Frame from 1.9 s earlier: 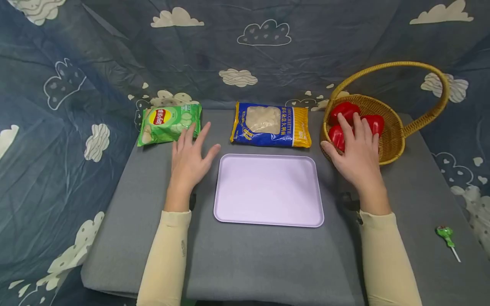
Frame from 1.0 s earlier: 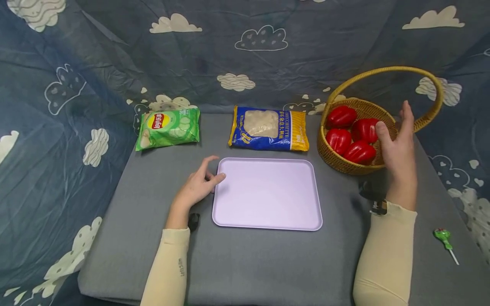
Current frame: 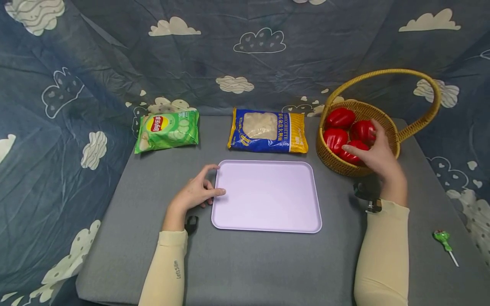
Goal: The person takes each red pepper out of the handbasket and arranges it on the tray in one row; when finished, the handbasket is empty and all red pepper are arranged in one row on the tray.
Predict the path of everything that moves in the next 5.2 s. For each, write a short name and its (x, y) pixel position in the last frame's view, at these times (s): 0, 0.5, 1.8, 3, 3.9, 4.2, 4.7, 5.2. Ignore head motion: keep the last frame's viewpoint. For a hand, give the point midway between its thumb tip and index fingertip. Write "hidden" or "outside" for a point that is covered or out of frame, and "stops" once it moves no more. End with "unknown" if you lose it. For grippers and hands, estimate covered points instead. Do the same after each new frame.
red bell pepper: (354, 152) (353, 150) (352, 149) (356, 140) (309, 150) (282, 160) (251, 167) (234, 170)
left hand: (230, 180) (230, 187) (227, 193) (225, 198) stops
right hand: (365, 133) (355, 141) (358, 145) (362, 135) (314, 146) (287, 156) (254, 164) (236, 165)

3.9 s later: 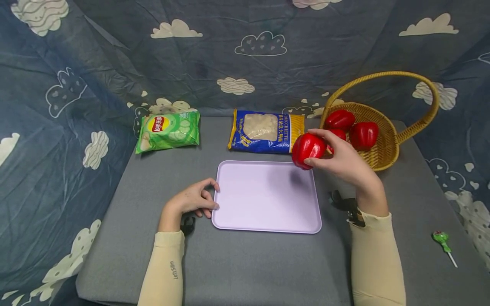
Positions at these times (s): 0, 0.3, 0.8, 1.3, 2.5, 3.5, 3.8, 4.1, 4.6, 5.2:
red bell pepper: (309, 150) (283, 161) (251, 167) (234, 170) (228, 170) stops
right hand: (314, 146) (287, 157) (254, 164) (236, 165) (229, 165) (259, 145) (291, 134) (335, 117) (385, 98) (382, 106)

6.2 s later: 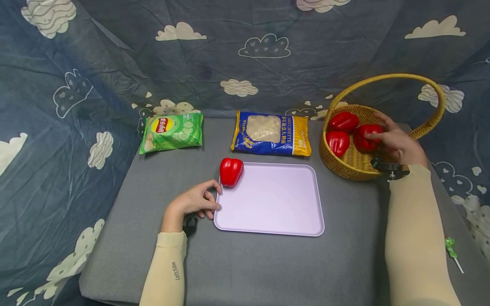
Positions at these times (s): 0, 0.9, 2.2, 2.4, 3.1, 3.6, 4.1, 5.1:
red bell pepper: (368, 138) (368, 136) (371, 121) (361, 125) (325, 138) (290, 154) (266, 161) (255, 171)
right hand: (375, 123) (371, 125) (376, 111) (366, 115) (329, 132) (295, 147) (271, 154) (258, 165)

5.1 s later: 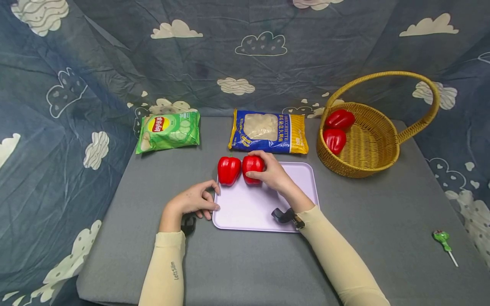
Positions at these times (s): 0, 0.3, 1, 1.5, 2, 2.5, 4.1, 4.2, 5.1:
right hand: (255, 164) (255, 164) (255, 163) (270, 150) (341, 120) (352, 119) (337, 134) stops

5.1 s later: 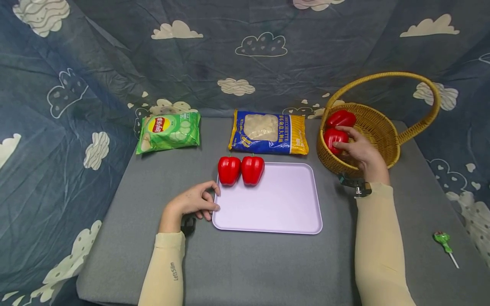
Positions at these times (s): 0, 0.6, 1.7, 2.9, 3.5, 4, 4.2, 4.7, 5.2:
red bell pepper: (336, 140) (342, 137) (322, 144) (279, 169) stops
right hand: (339, 135) (348, 129) (328, 138) (283, 164) (282, 165) (282, 164) (287, 159) (336, 130) (371, 101)

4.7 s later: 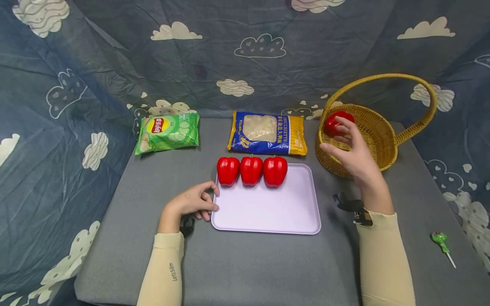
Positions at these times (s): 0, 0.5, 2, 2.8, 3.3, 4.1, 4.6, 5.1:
right hand: (334, 130) (369, 102) (347, 114) (345, 117) (345, 118) (347, 117) (352, 111) (348, 122)

